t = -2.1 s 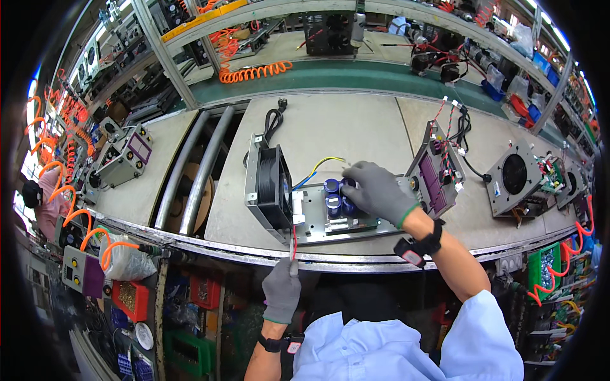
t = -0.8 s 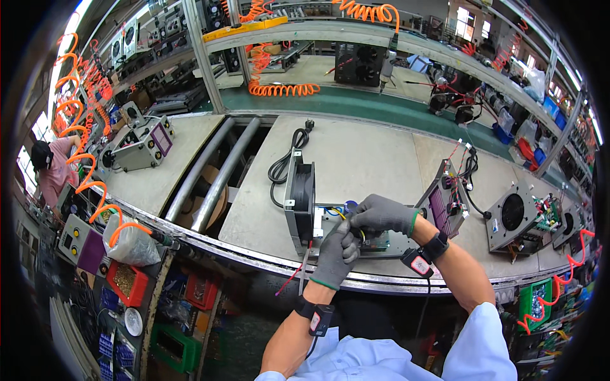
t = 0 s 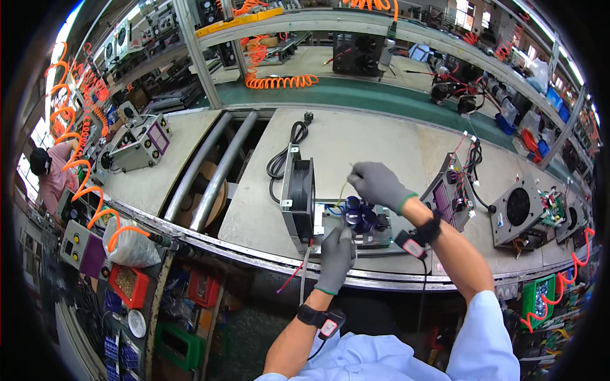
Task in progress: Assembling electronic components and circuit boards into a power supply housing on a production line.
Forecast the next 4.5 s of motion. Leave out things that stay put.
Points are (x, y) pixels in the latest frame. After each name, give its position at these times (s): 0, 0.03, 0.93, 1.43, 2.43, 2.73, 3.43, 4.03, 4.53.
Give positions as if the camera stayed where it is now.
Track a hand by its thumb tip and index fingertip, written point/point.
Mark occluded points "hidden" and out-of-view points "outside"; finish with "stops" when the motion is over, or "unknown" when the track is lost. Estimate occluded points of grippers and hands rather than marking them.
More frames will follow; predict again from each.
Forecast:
red fan wire with purple connector: (296, 271) (296, 271) (296, 271) (296, 271) (296, 271) (296, 271) (304, 263) (331, 279) (334, 273)
white ribbon cable: (304, 272) (304, 272) (304, 272) (304, 272) (304, 272) (304, 272) (306, 265) (333, 284) (339, 279)
left hand: (348, 229)/(353, 235) (349, 232)/(353, 236) (351, 246)/(355, 251) (351, 243)/(354, 250) (341, 246)/(346, 234) (339, 247)/(347, 233) (310, 268)/(304, 260) (332, 271)/(335, 274) (340, 267)/(345, 269)
right hand: (350, 185)/(356, 185) (348, 179)/(353, 179) (361, 256)/(369, 260) (355, 260)/(365, 274) (368, 240)/(367, 234) (373, 240)/(369, 235) (370, 244)/(371, 235) (347, 305)/(348, 306) (359, 306)/(361, 305)

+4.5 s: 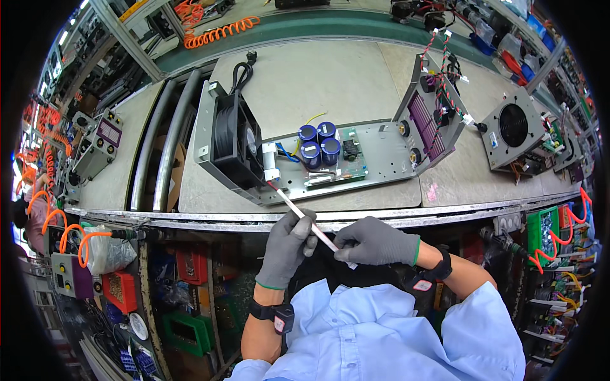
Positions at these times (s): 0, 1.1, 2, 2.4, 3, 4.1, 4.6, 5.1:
red fan wire with purple connector: (307, 221) (311, 216) (311, 215) (311, 214) (314, 215) (315, 160) (313, 166) (319, 165)
white ribbon cable: (313, 228) (311, 173) (311, 169) (312, 169) (309, 168) (313, 166) stops
left hand: (306, 214)/(315, 216) (319, 205)/(320, 219) (323, 206)/(322, 222) (323, 206)/(322, 221) (321, 203)/(319, 219) (314, 194)/(301, 171) (316, 193)/(300, 172) (320, 204)/(305, 180)
right hand: (340, 257)/(343, 255) (342, 176)/(340, 182) (345, 165)/(353, 169) (341, 168)/(351, 173) (334, 172)/(361, 175) (360, 146)/(362, 141) (359, 150)/(357, 144) (366, 163)/(368, 154)

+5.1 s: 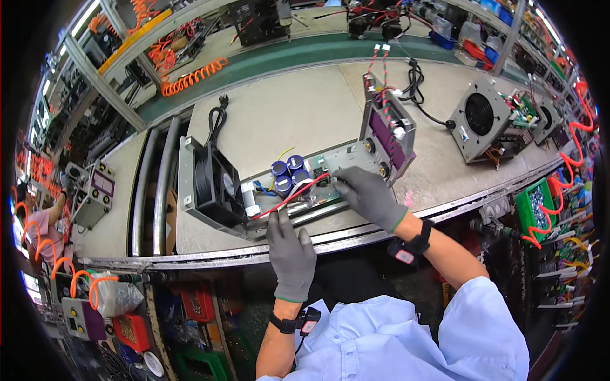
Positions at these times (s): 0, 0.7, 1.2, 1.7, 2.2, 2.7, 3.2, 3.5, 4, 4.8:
black sleeved cable with white connectors: hidden hidden hidden (511, 283) (589, 149) (355, 78) (364, 99) (364, 104) (366, 105) (366, 116)
left hand: (302, 230)/(284, 211) (288, 231)/(274, 209) (324, 231)/(313, 215) (310, 230)/(303, 213) (330, 230)/(320, 211) (328, 228)/(321, 213) (327, 228)/(322, 217) (326, 229)/(321, 216) (327, 231)/(321, 219) (329, 227)/(324, 212)
right hand: (337, 186)/(338, 177) (472, 285)/(472, 286) (490, 271)/(489, 272) (511, 282)/(514, 282) (586, 150)/(581, 136) (316, 143)/(319, 141) (324, 163)/(327, 164) (319, 168)/(324, 168) (310, 173)/(318, 173) (324, 174)/(320, 168)

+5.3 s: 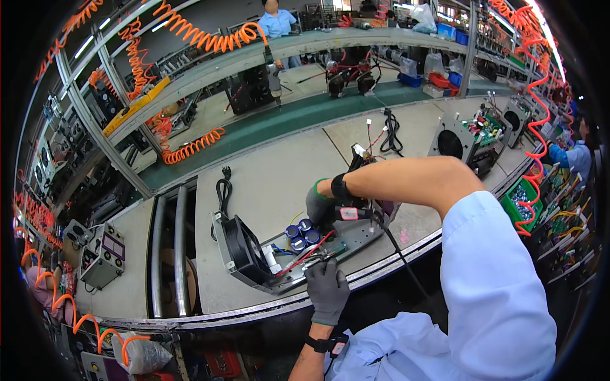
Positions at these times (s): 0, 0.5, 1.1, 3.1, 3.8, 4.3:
black sleeved cable with white connectors: (354, 167) (356, 170) (340, 173) (289, 193) (297, 186) (297, 186)
left hand: (340, 271)/(334, 259) (340, 277)/(336, 264) (339, 275)/(336, 262) (308, 267)/(288, 250) (258, 278)/(248, 278) (276, 276)/(261, 275)
right hand: (322, 225)/(327, 222) (326, 233)/(329, 227) (318, 220)/(314, 215) (291, 216)/(294, 209) (456, 268)/(456, 264) (562, 270)/(571, 279)

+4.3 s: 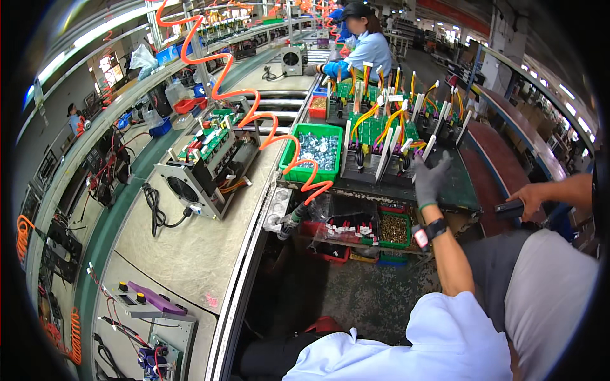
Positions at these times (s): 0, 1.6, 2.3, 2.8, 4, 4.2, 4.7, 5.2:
green circuit board assembly with heat sinks and copper straps: (405, 145) (250, 264) (178, 288) (133, 333) (128, 336) (129, 337) (143, 350) outside
left hand: outside (234, 341)/(201, 317) outside/(134, 364) outside outside outside outside outside
right hand: (417, 158)/(439, 152) (327, 200)/(340, 262) (252, 359)/(253, 340) (179, 359)/(175, 349) (164, 347)/(169, 352) (167, 348)/(170, 350) (180, 360)/(186, 365) outside/(152, 379)

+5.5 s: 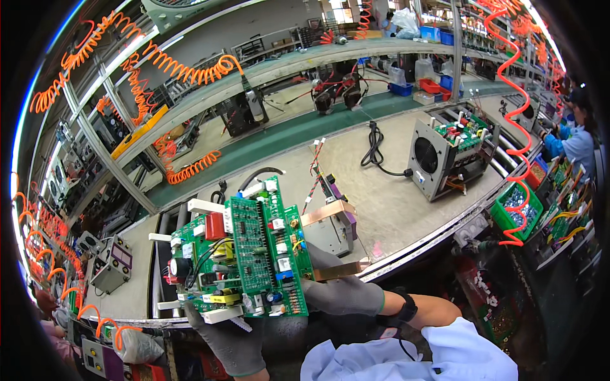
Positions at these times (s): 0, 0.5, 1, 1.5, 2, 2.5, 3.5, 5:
green circuit board assembly with heat sinks and copper straps: (240, 255) (181, 248) (211, 235) (233, 216) (266, 210) (286, 216) (285, 213) (279, 221)
bunch of twisted red and black panel wires: (315, 171) (315, 171) (326, 167) (335, 163) (346, 163) (353, 166) hidden (345, 156)
left hand: (210, 308)/(205, 283) (224, 292)/(175, 293) (236, 284)/(187, 278) (263, 261)/(194, 257) (224, 244)/(239, 234) (274, 244)/(266, 240) (280, 220)/(284, 232) (274, 271)/(272, 272)
right hand: (291, 287)/(277, 251) (345, 217)/(347, 169) (305, 198)/(287, 181) (332, 164)/(330, 159) (349, 162)/(353, 157) (356, 159)/(360, 153) (296, 199)/(284, 167) (279, 239)/(267, 199)

